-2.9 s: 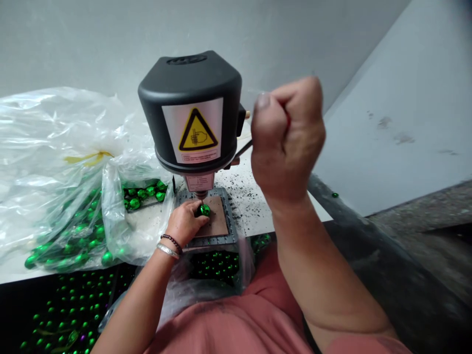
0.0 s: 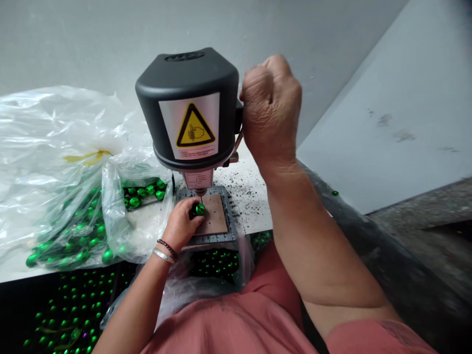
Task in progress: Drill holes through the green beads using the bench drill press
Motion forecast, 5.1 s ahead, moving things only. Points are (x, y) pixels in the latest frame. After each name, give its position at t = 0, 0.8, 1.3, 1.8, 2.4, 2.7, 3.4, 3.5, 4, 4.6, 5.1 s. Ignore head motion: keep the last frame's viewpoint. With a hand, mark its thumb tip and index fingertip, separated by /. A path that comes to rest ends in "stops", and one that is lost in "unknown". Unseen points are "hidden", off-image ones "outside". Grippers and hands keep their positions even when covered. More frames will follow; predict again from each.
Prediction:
drill press lever with red knob: (240, 139) (240, 133) (251, 178) (243, 189) hidden hidden hidden hidden (239, 137) stops
shiny green bead: (199, 209) (204, 208) (204, 209) (203, 211) (220, 261) hidden hidden hidden hidden hidden hidden
shiny green bead: hidden hidden hidden hidden hidden hidden (153, 196) (161, 200) (188, 207) (200, 209) (204, 208)
left hand: (200, 216)/(200, 202) (206, 214)/(202, 202) (207, 215)/(204, 203) (207, 215)/(204, 204) (187, 214)/(186, 203) (163, 193)/(160, 186) (156, 192)/(156, 193) (157, 197)/(161, 197) (193, 212)/(190, 202) (201, 215)/(201, 200) (206, 213)/(204, 203)
right hand: (252, 66)/(255, 92) (254, 66)/(256, 96) (261, 181)/(258, 182) (252, 208)/(248, 203) (258, 70)/(260, 97) (259, 68)/(257, 94) (257, 68)/(257, 94) (256, 68)/(257, 94) (253, 62)/(253, 92) (250, 64)/(251, 92) (253, 64)/(256, 94)

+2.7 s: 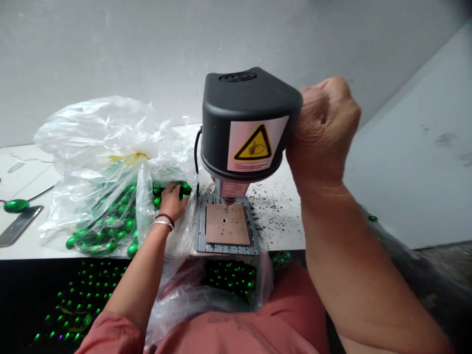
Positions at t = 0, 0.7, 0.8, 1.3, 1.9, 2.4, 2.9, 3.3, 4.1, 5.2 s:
drill press lever with red knob: hidden hidden hidden (282, 151) (281, 152) (283, 150) (301, 185) (290, 198) (283, 152) (286, 149)
shiny green bead: hidden (177, 199) (186, 203) (211, 213) (222, 217) (226, 216) (225, 216) (225, 217) (225, 230) hidden
shiny green bead: hidden (175, 211) (179, 217) hidden hidden hidden hidden hidden hidden (212, 216)
left hand: (185, 196)/(183, 189) (181, 195)/(180, 196) (184, 200)/(186, 200) (216, 219)/(212, 209) (222, 223)/(223, 208) (229, 222)/(226, 211) (228, 223)/(225, 217) (228, 223)/(225, 215) (231, 238)/(228, 223) (213, 213)/(213, 206)
right hand: (314, 86)/(309, 111) (311, 86)/(307, 110) (311, 86)/(308, 111) (310, 81)/(305, 109) (304, 82)/(302, 109) (309, 83)/(308, 111) (317, 184)/(309, 189) (298, 215)/(300, 209) (314, 85)/(322, 113) (308, 90)/(312, 113)

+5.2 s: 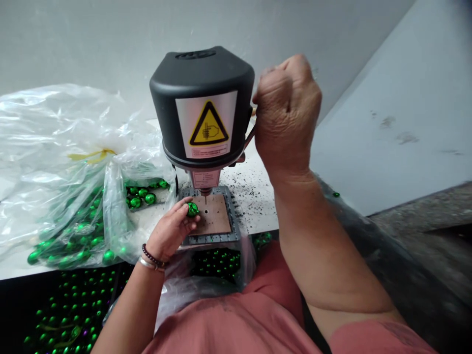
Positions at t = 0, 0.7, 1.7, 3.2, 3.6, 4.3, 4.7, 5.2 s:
drill press lever with red knob: (251, 134) (252, 137) (256, 180) hidden (249, 136) (250, 140) (251, 141) (263, 159)
shiny green bead: (192, 209) (205, 207) (208, 209) hidden hidden hidden hidden hidden
shiny green bead: hidden hidden hidden hidden (158, 194) (195, 207) (205, 208) (208, 208)
left hand: (192, 206)/(193, 199) (208, 213)/(205, 200) (211, 214)/(208, 203) (159, 197)/(153, 186) (164, 194)/(160, 192) (201, 210)/(199, 203) (207, 212)/(204, 201) (210, 213)/(206, 206)
right hand: (266, 70)/(270, 95) (273, 68)/(273, 94) (262, 196)/(260, 200) (270, 69)/(272, 100) (267, 71)/(272, 101) (263, 69)/(275, 98) (266, 66)/(278, 95) (278, 144)/(275, 158)

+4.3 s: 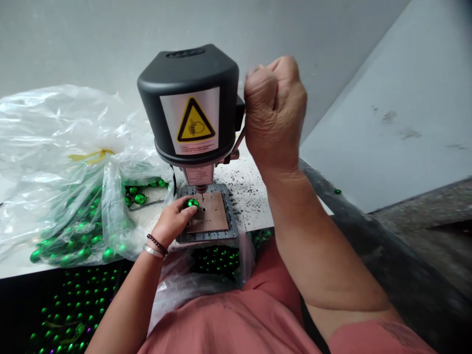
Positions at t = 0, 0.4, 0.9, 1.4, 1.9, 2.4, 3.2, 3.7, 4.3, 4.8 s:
drill press lever with red knob: (241, 137) (242, 138) (252, 154) (250, 178) (249, 175) (238, 138) stops
shiny green bead: (192, 205) (202, 205) (205, 205) (205, 205) (204, 207) (222, 261) hidden hidden hidden hidden
shiny green bead: hidden hidden hidden hidden hidden hidden (195, 209) (199, 207) (201, 204) (205, 205)
left hand: (198, 207)/(197, 201) (204, 209)/(202, 199) (207, 211)/(204, 204) (208, 211)/(204, 201) (208, 212)/(204, 204) (198, 213)/(202, 214) (199, 214)/(195, 203) (200, 211)/(199, 203) (203, 208)/(202, 199) (207, 211)/(205, 202)
right hand: (251, 66)/(263, 94) (253, 63)/(266, 91) (265, 140)/(264, 153) (254, 191)/(255, 190) (259, 181)/(254, 180) (249, 65)/(259, 93) (248, 62)/(260, 92) (254, 61)/(261, 90) (250, 63)/(259, 91) (254, 60)/(259, 91)

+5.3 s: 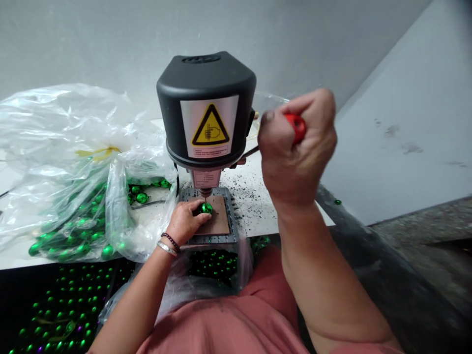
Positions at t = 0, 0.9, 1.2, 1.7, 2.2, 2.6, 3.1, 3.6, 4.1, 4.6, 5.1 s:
drill press lever with red knob: (257, 148) (254, 186) (258, 179) (272, 113) (274, 112) (271, 112) (251, 137) (249, 142) (250, 140) (259, 178) (256, 185)
shiny green bead: (207, 208) (205, 208) (206, 208) (224, 276) hidden hidden hidden hidden hidden hidden hidden
shiny green bead: hidden hidden hidden hidden hidden (157, 193) (181, 202) (200, 205) (207, 208) stops
left hand: (209, 213)/(208, 209) (209, 215)/(208, 206) (209, 215)/(208, 205) (185, 206)/(185, 198) (154, 189)/(147, 188) (159, 194)/(157, 187) (181, 203)/(180, 194) (202, 207)/(200, 201) (211, 213)/(209, 204) stops
right hand: (275, 110)/(277, 127) (255, 201)/(255, 203) (266, 180)/(265, 184) (267, 82)/(268, 102) (270, 74)/(269, 102) (262, 79)/(266, 100) (266, 73)/(269, 98) (267, 72)/(271, 96) (263, 73)/(272, 98) (262, 183)/(267, 184) (260, 197)/(261, 197)

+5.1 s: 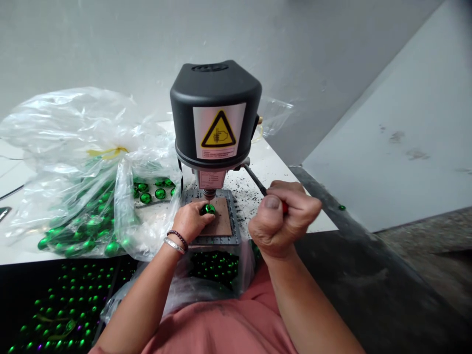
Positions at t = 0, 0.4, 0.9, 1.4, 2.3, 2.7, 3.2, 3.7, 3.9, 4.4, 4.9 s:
drill press lever with red knob: (260, 187) (254, 190) (255, 141) (255, 142) (256, 143) (263, 151) (261, 185) (255, 189) (261, 153) (277, 118) (278, 117)
shiny green bead: (209, 210) (209, 210) (218, 244) hidden hidden hidden hidden hidden hidden hidden hidden
shiny green bead: hidden hidden hidden (189, 212) (212, 209) (211, 209) (210, 210) (208, 209) (206, 210) (210, 283) hidden
left hand: (213, 215)/(210, 206) (213, 216)/(211, 206) (219, 234)/(214, 221) (198, 213)/(196, 204) (213, 215)/(214, 207) (213, 216)/(210, 205) (213, 216)/(211, 208) (214, 216)/(211, 207) (213, 216)/(210, 207) (162, 188)/(159, 185) (168, 194)/(165, 190)
right hand: (264, 198)/(265, 199) (259, 208)/(256, 215) (268, 82)/(276, 103) (273, 81)/(277, 105) (267, 80)/(279, 103) (285, 114)/(282, 133) (265, 196)/(266, 196) (261, 208)/(259, 207) (285, 127)/(276, 141) (274, 79)/(275, 107) (271, 83)/(275, 106)

